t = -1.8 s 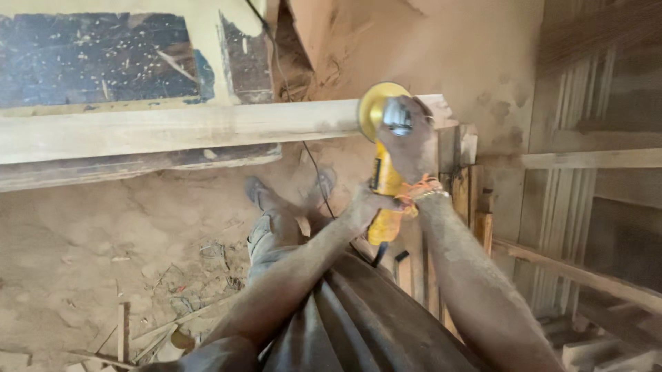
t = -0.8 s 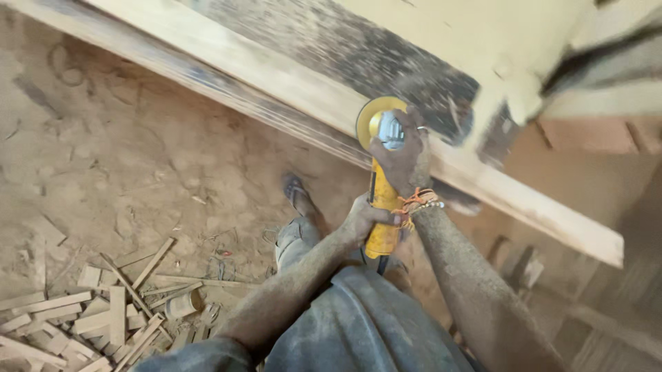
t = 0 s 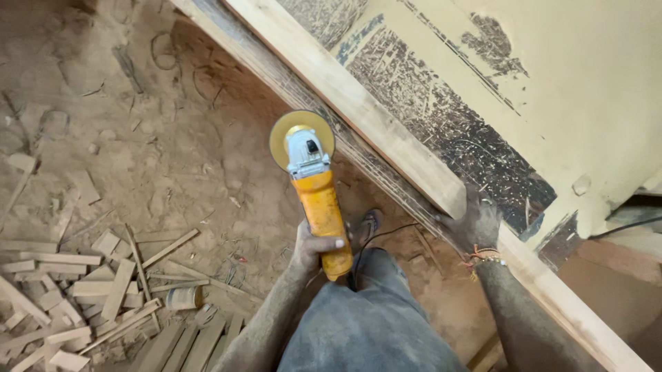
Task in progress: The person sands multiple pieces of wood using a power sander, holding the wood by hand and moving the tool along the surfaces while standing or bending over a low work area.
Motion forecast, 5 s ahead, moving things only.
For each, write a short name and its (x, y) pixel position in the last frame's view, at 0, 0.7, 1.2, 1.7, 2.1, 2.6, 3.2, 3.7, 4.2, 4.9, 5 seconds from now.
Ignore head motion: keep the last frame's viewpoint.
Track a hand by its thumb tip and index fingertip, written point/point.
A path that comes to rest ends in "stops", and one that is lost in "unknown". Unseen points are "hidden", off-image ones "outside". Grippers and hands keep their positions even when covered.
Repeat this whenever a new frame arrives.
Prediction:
yellow angle grinder with sanding disc: (314, 189) (321, 199) (368, 205) (451, 221) (487, 261) (517, 288) (542, 316) (574, 361) outside (596, 370) (594, 363)
long pale wooden plank: (378, 126) (381, 113) (404, 134) (410, 159) stops
left hand: (339, 242)/(340, 222) (351, 254)/(353, 230) (387, 268)/(389, 248) (442, 275)/(449, 258) (475, 310)/(484, 295) (500, 332)/(507, 320) (516, 358)/(520, 349) outside outside outside outside
right hand: (435, 218)/(466, 182) (464, 208)/(477, 190) (469, 221)/(493, 198) (451, 210)/(491, 192) (494, 234)/(534, 223) (529, 261)/(566, 253) (561, 293)/(597, 289) (604, 341)/(634, 346) outside (630, 349)/outside (621, 336)/outside

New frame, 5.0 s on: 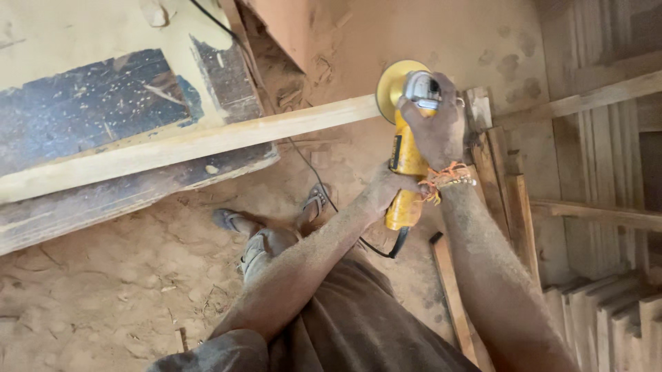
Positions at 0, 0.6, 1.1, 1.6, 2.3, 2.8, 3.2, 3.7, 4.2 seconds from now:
yellow angle grinder with sanding disc: (412, 143) (323, 154) (224, 163) (150, 182) (309, 164) (397, 155) (429, 155) (353, 159) (225, 172)
left hand: (422, 189)/(425, 171) (351, 195)/(352, 180) (265, 197)/(266, 181) (197, 207)/(201, 192) (329, 199)/(339, 192) (403, 192)/(409, 184) (434, 190)/(441, 182) (371, 194)/(374, 187) (254, 201)/(266, 187)
right hand: (403, 104)/(437, 76) (299, 122)/(316, 86) (182, 144)/(186, 97) (96, 174)/(102, 115) (282, 135)/(300, 95) (393, 117)/(416, 93) (436, 115)/(458, 96) (346, 124)/(371, 93) (187, 145)/(194, 105)

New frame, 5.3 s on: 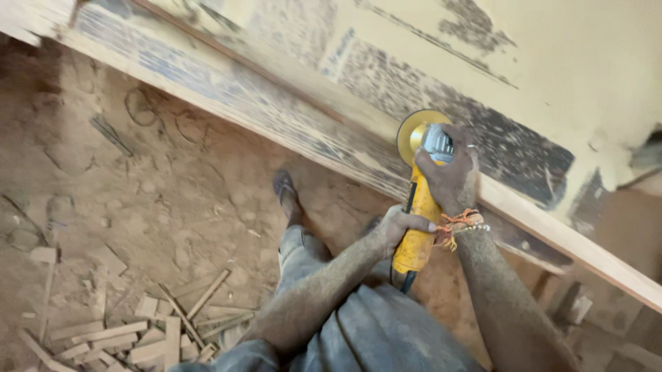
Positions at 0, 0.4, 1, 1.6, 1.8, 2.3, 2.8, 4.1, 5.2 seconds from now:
yellow angle grinder with sanding disc: (424, 188) (342, 158) (241, 102) (264, 113) (280, 125) (337, 165) (392, 205) (464, 241) (235, 95)
left hand: (430, 229)/(439, 222) (350, 199)/(364, 190) (250, 141)/(274, 133) (276, 152)/(297, 145) (289, 163)/(309, 155) (339, 206)/(357, 196) (388, 245)/(399, 241) (456, 279)/(457, 278) (259, 138)/(272, 137)
right hand: (420, 155)/(443, 131) (330, 122)/(352, 93) (214, 70)/(265, 40) (232, 75)/(284, 47) (252, 90)/(304, 62) (320, 133)/(372, 111) (389, 175)/(433, 162) (477, 208)/(503, 194) (199, 51)/(220, 11)

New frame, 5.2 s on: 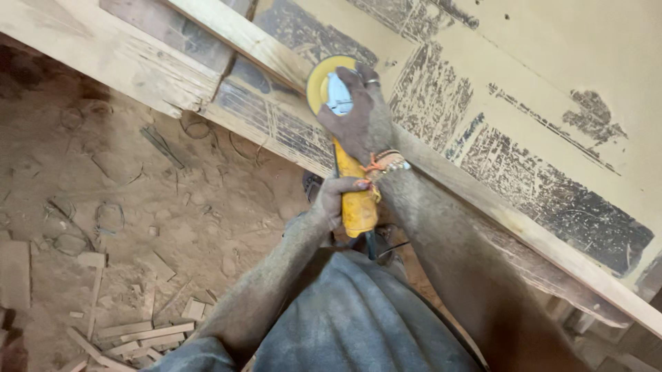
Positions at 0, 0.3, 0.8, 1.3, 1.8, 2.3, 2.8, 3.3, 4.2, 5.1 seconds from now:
yellow angle grinder with sanding disc: (348, 145) (303, 141) (241, 184) (319, 221) (416, 219) (451, 214) (504, 227) (466, 207) (257, 93) (314, 152)
long pale wooden plank: (424, 157) (424, 157) (405, 152) (432, 169) (440, 189) (469, 205) (473, 195) stops
left hand: (364, 183)/(371, 180) (325, 190)/(335, 174) (283, 234)/(288, 203) (362, 274)/(357, 234) (448, 277)/(443, 245) (474, 275)/(471, 247) (514, 272)/(514, 258) (479, 244)/(482, 227) (285, 128)/(295, 114) (337, 193)/(347, 172)
right hand: (325, 108)/(344, 70) (332, 118)/(360, 84) (363, 159)/(379, 126) (471, 213)/(490, 187) (560, 265)/(581, 243) (576, 266)/(609, 240) (535, 236)/(558, 197) (459, 184)/(483, 150) (220, 68)/(244, 22) (287, 132)/(319, 88)

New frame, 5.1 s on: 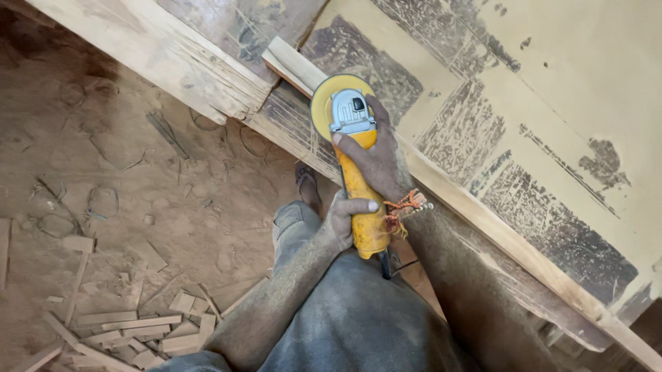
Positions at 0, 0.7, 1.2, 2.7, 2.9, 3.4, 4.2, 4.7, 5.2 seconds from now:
yellow angle grinder with sanding disc: (356, 161) (425, 217) (475, 253) (396, 189) (343, 161) (324, 146) (485, 265) (528, 297) (518, 297)
left hand: (372, 205)/(381, 185) (432, 263)/(439, 244) (471, 295)/(476, 283) (402, 227)/(410, 220) (353, 199)/(362, 194) (329, 187)/(340, 177) (465, 292)/(467, 289) (513, 326)/(513, 324) (503, 331)/(504, 324)
right hand: (339, 139)/(373, 99) (423, 200)/(452, 166) (480, 236)/(510, 214) (386, 156)/(411, 125) (324, 131)/(347, 93) (301, 112)/(326, 76) (500, 237)/(527, 221) (542, 271)/(568, 260) (530, 271)/(564, 264)

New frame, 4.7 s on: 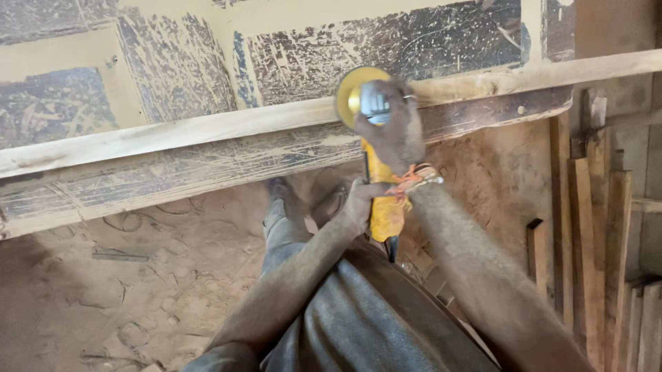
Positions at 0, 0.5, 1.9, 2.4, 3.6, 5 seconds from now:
yellow angle grinder with sanding disc: (378, 153) (357, 165) (445, 150) (487, 149) (326, 166) (146, 248)
long pale wooden plank: (346, 107) (346, 107) (346, 107) (346, 107) (346, 107) (276, 100)
left hand: (392, 189)/(399, 185) (375, 205)/(382, 194) (460, 193)/(468, 178) (501, 193)/(502, 187) (356, 203)/(363, 190) (204, 275)/(209, 246)
right hand: (357, 119)/(372, 86) (335, 134)/(361, 96) (427, 124)/(457, 86) (480, 117)/(509, 89) (293, 146)/(298, 104) (305, 123)/(303, 92)

